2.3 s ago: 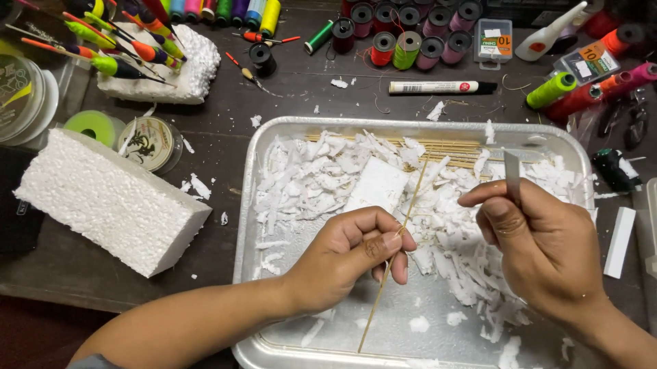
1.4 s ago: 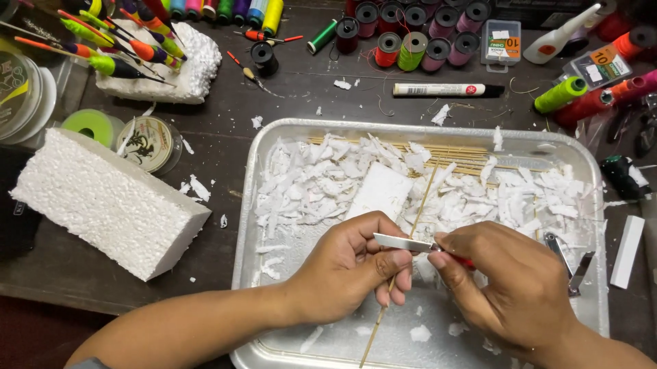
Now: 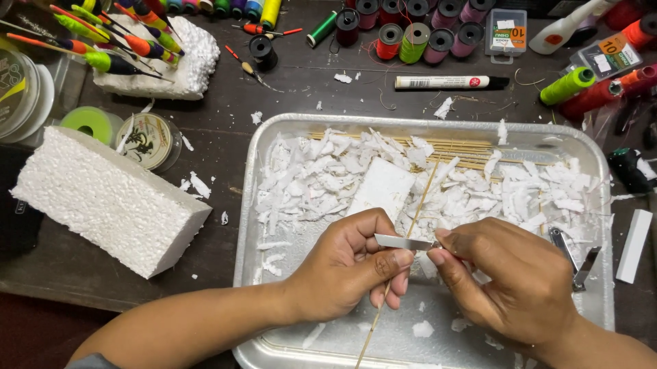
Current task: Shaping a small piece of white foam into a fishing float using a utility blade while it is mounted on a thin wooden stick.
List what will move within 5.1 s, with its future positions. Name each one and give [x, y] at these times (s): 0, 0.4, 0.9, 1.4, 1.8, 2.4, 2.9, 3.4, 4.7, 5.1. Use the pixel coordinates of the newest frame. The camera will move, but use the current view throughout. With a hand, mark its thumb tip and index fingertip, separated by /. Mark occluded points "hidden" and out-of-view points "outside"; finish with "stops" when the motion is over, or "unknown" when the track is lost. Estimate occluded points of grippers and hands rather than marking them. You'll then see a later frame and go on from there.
thin wooden stick: [397, 264] [393, 266] [393, 265] [390, 267] [388, 266] [388, 263] [392, 263] [388, 265] stops
left hand: [409, 257]/[392, 262] [407, 251]/[388, 261] [410, 257]/[386, 265] [407, 252]/[384, 261] [406, 252]/[384, 262] [408, 258]/[381, 264] [409, 264]/[377, 262] [408, 262]/[374, 264] [409, 264]/[368, 262] [408, 258]/[367, 263]
right hand: [438, 250]/[447, 249] [438, 247]/[446, 253] [435, 254]/[442, 252] [432, 249]/[452, 259] [433, 245]/[453, 260] [433, 255]/[452, 262] [431, 259]/[447, 263] [432, 259]/[447, 263] [433, 261]/[446, 268] [432, 255]/[453, 267]

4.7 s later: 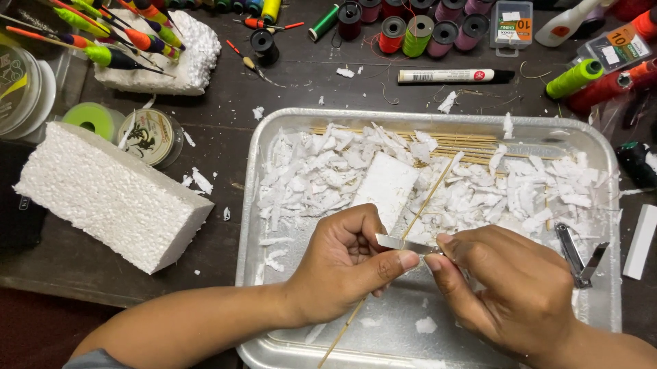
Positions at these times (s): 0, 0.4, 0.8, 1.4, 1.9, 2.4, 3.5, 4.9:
thin wooden stick: [388, 261] [386, 260] [387, 258] [409, 270] [411, 262] [410, 261] [402, 260] [407, 266]
red utility knife: [445, 252] [443, 248] [473, 227] [483, 234] [478, 233] [507, 212] [448, 246] [452, 247]
left hand: [412, 259]/[371, 257] [412, 253]/[370, 258] [414, 254]/[378, 253] [429, 272]/[410, 270] [429, 271]/[416, 263] [423, 260]/[412, 259] [415, 254]/[411, 257] [414, 260]/[410, 271]
right hand: [437, 256]/[451, 264] [437, 250]/[457, 262] [470, 231]/[482, 224] [429, 242]/[435, 246] [427, 249]/[421, 233] [470, 202]/[459, 207] [440, 249]/[431, 239] [442, 252]/[433, 248]

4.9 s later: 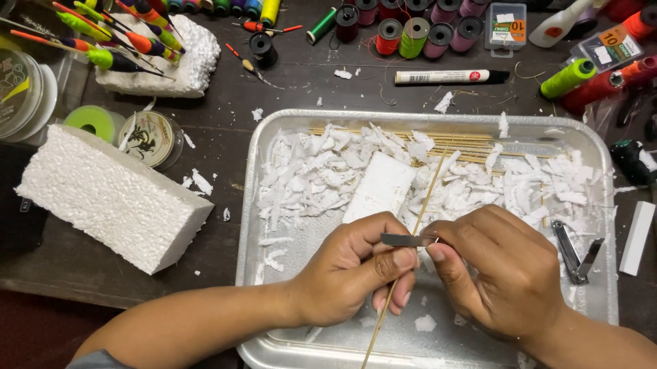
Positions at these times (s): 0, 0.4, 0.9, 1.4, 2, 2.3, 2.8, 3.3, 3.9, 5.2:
thin wooden stick: [403, 261] [403, 262] [403, 264] [406, 262] [401, 254] [400, 252] [400, 251] [393, 257] [390, 259] [396, 260]
red utility knife: [448, 242] [451, 237] [447, 246] [473, 222] [457, 238] [464, 226] [457, 232] [439, 241] stops
left hand: [411, 256]/[407, 266] [411, 255]/[409, 265] [415, 262]/[401, 268] [417, 265]/[406, 269] [416, 256]/[401, 255] [414, 254]/[400, 254] [415, 257]/[399, 249] [410, 249]/[391, 252] [409, 254]/[383, 258] [412, 254]/[393, 262]
right hand: [438, 247]/[429, 244] [441, 239]/[439, 233] [438, 253]/[433, 240] [468, 226]/[454, 218] [445, 236]/[442, 244] [452, 226]/[453, 229] [446, 240]/[457, 232] [426, 244]/[445, 242] [426, 251]/[443, 247] [428, 250]/[448, 245]

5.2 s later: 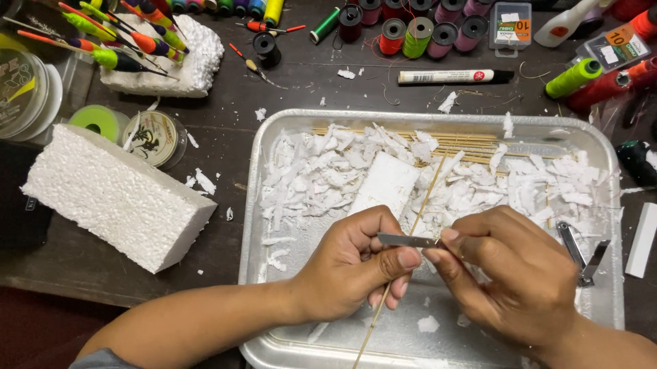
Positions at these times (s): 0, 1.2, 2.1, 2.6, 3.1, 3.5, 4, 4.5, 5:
thin wooden stick: [399, 261] [396, 260] [401, 263] [405, 261] [405, 277] [406, 288] [404, 288] [415, 274] [413, 265]
red utility knife: [446, 245] [440, 252] [470, 223] [519, 205] [487, 236] [487, 229] [491, 233] [507, 220] [545, 210]
left hand: [415, 255]/[397, 263] [422, 273]/[388, 260] [424, 268]/[395, 259] [427, 265]/[401, 262] [435, 282]/[417, 272] [425, 254]/[415, 275] [433, 282]/[421, 261] [430, 260]/[439, 258] [425, 251]/[427, 248]
right hand: [432, 251]/[452, 247] [433, 258]/[450, 257] [456, 226]/[479, 231] [493, 197]/[470, 187] [428, 241]/[431, 249] [437, 231]/[446, 242] [432, 239]/[439, 242] [450, 215]/[451, 224] [540, 193]/[537, 213]

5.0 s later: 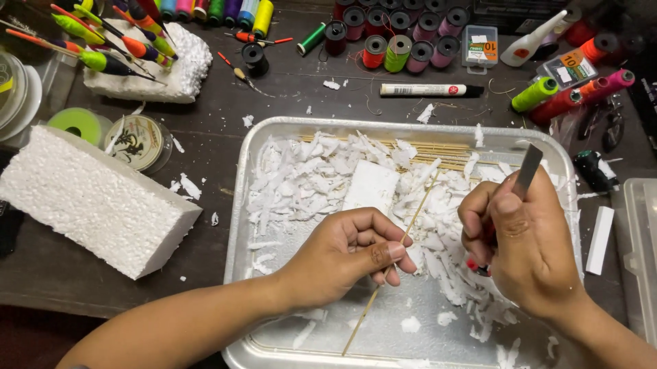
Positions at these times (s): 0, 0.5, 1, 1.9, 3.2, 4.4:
thin wooden stick: [391, 263] [387, 258] [388, 263] [388, 255] [383, 253] [379, 255]
red utility knife: [506, 209] [477, 215] [464, 215] [435, 244] [435, 243] [446, 230]
left hand: [402, 250]/[404, 248] [400, 242]/[405, 245] [400, 251]/[398, 252] [398, 246]/[391, 253] [399, 252]/[388, 250] [398, 252]/[387, 246]
right hand: [501, 193]/[499, 212] [472, 199]/[441, 214] [450, 206]/[448, 218] [421, 240]/[421, 248] [424, 240]/[421, 248] [437, 227]/[435, 234]

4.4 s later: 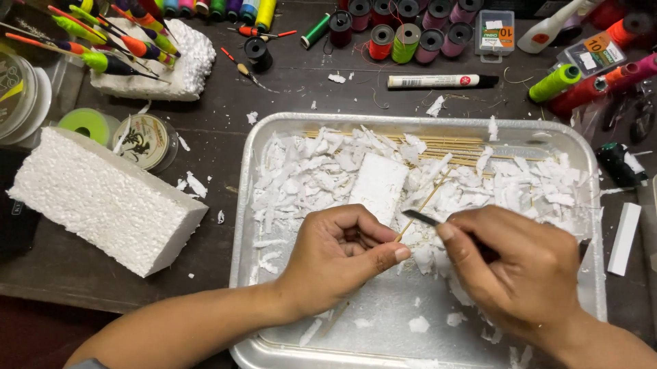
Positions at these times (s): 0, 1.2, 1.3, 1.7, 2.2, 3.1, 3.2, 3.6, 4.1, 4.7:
red utility knife: [457, 232] [457, 234] [449, 241] [449, 239] [442, 246] [444, 246] [449, 238] [451, 238] [462, 229] [447, 246]
right hand: [447, 228]/[446, 235] [445, 233]/[440, 237] [433, 241]/[431, 245] [436, 240]/[433, 244] [431, 244]/[428, 250] [431, 248]/[426, 250] [434, 239]/[432, 245] [436, 237]/[433, 243] [450, 223]/[449, 233] [432, 245]/[428, 250]

